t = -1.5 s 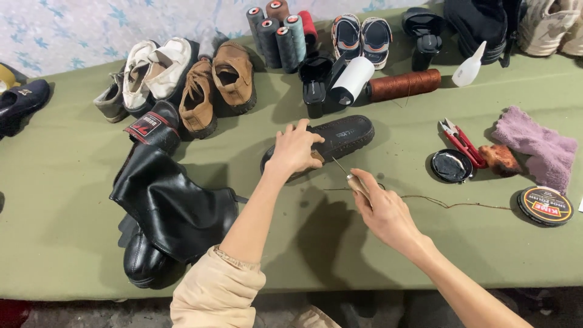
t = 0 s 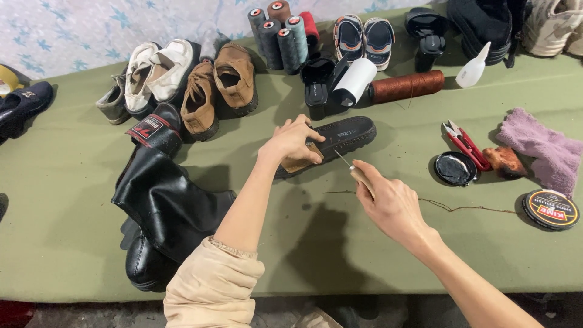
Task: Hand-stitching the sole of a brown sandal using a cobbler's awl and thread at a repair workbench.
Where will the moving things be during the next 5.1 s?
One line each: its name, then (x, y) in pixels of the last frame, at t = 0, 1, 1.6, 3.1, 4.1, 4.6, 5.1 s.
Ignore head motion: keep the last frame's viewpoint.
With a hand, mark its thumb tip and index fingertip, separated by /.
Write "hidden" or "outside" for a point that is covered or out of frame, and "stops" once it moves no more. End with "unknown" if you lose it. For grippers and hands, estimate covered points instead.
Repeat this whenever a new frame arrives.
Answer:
wooden-handled awl: (358, 174) (356, 171) (349, 168) (359, 188) (352, 181) stops
right hand: (365, 185)/(357, 167) (363, 182)/(353, 165) (354, 178)/(350, 163) (360, 200)/(366, 193) (351, 175)/(338, 186) (351, 172)/(344, 187) (347, 185)/(352, 191)

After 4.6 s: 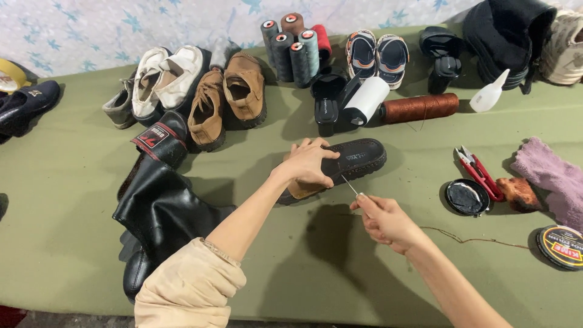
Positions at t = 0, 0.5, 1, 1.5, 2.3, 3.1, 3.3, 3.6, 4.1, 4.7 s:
black slide sandal with brown strap: (331, 169) (330, 168) (330, 167) (329, 166) (323, 153) (325, 158) (326, 158) (320, 165) (314, 182) (311, 175)
wooden-handled awl: (362, 200) (358, 201) (355, 200) (354, 196) (359, 198) (360, 201) (360, 202) (355, 206) (352, 208) (349, 200)
left hand: (331, 187)/(338, 158) (330, 186)/(338, 159) (328, 186)/(336, 158) (327, 184)/(336, 158) (324, 178)/(327, 138) (329, 185)/(338, 145) (328, 184)/(338, 147) (321, 187)/(330, 156) (319, 195)/(324, 170) (318, 186)/(312, 170)
right hand: (361, 195)/(352, 209) (354, 207)/(359, 212) (350, 206)/(356, 211) (354, 193)/(341, 203) (345, 206)/(349, 207) (347, 209)/(345, 207) (348, 208)/(345, 207) (347, 207)/(341, 209) (349, 212)/(334, 211) (343, 201)/(334, 206)

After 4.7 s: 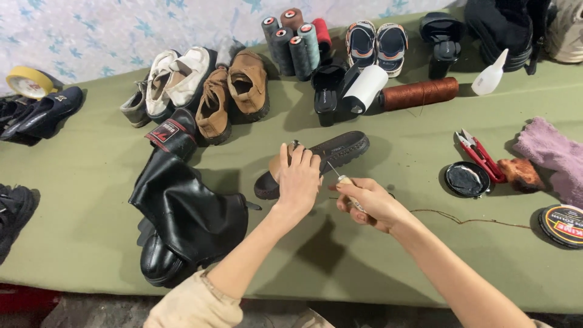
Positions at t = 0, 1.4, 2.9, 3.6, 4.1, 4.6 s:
black slide sandal with brown strap: (312, 164) (311, 158) (320, 149) (324, 153) (327, 157) (328, 157)
wooden-handled awl: (346, 184) (311, 162) (330, 192) (336, 203) (343, 185) (343, 173)
left hand: (319, 174)/(313, 159) (322, 168)/(316, 155) (330, 169)/(326, 151) (330, 171)/(331, 154) (335, 169)/(333, 153) (336, 171)/(335, 154)
right hand: (339, 184)/(333, 191) (341, 163)/(340, 180) (348, 198)/(350, 192) (345, 198)/(349, 194) (357, 195)/(365, 185) (359, 181)/(344, 191)

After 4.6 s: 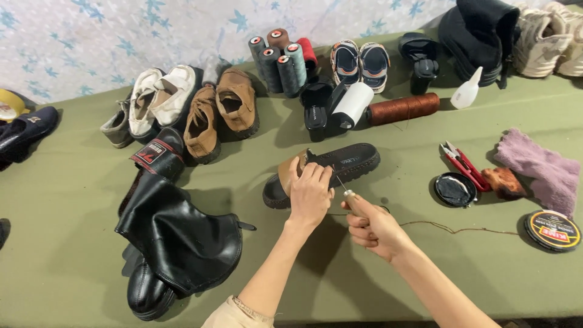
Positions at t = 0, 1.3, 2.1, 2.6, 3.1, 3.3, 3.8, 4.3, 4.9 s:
black slide sandal with brown strap: (321, 173) (320, 176) (320, 180) (318, 193) stops
wooden-handled awl: (351, 198) (349, 203) (344, 242) stops
length of brown thread: (428, 222) (428, 222) (487, 257) hidden hidden outside (300, 198) (402, 244) hidden
left hand: (330, 187)/(328, 170) (328, 191)/(328, 173) (325, 198)/(326, 179) (387, 221)/(373, 162) (322, 194)/(329, 198) (276, 179)/(291, 170) (176, 124)/(170, 109) (192, 119)/(199, 115) (363, 171)/(368, 172)
right hand: (355, 197)/(340, 208) (347, 203)/(346, 222) (400, 219)/(408, 215) (406, 185)/(415, 199) (436, 174)/(430, 187) (432, 154)/(427, 162) (428, 139)/(421, 144) (431, 137)/(424, 143) (368, 165)/(368, 175)

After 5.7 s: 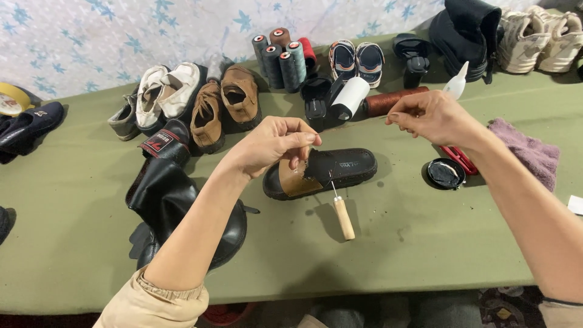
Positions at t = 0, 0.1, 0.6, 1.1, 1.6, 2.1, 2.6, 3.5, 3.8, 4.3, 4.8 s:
length of brown thread: (351, 128) (352, 127) (301, 126) (290, 148) (276, 148) (268, 149) (284, 146) (314, 130) (309, 133) (273, 164) (260, 162)
left hand: (314, 138)/(318, 143) (317, 138)/(320, 144) (289, 85)/(298, 84) (280, 102)/(289, 101) (259, 112)/(265, 109) (257, 111)/(262, 108) (288, 106)/(291, 100) (292, 97)/(296, 91) (249, 112)/(252, 107) (222, 156)/(218, 151) (324, 173)/(327, 171)
right hand: (392, 118)/(390, 121) (388, 116)/(386, 118) (339, 114)/(319, 135) (302, 162)/(292, 143) (322, 151)/(315, 145) (326, 152)/(321, 144) (321, 141)/(314, 132) (316, 144)/(316, 149) (349, 141)/(347, 148) (340, 166)/(337, 170) (333, 171)/(331, 167)

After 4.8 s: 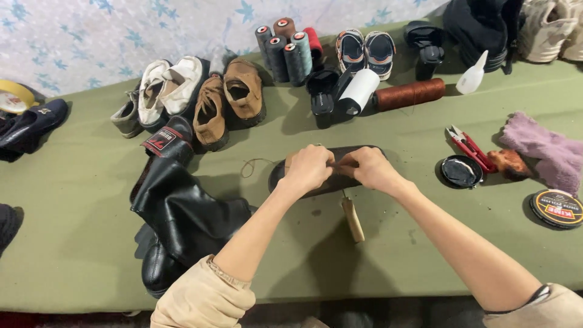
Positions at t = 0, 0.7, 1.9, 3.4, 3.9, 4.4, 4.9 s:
left hand: (328, 172)/(332, 169) (326, 174)/(333, 175) (330, 167)/(336, 170) (323, 170)/(326, 174) (323, 164)/(326, 169) (326, 170)/(327, 172) (320, 167)/(320, 172)
right hand: (338, 171)/(336, 166) (345, 168)/(343, 166) (343, 172)/(343, 170) (342, 167)/(342, 164) (348, 156)/(346, 160) (347, 159)/(343, 160) (345, 166)/(345, 167)

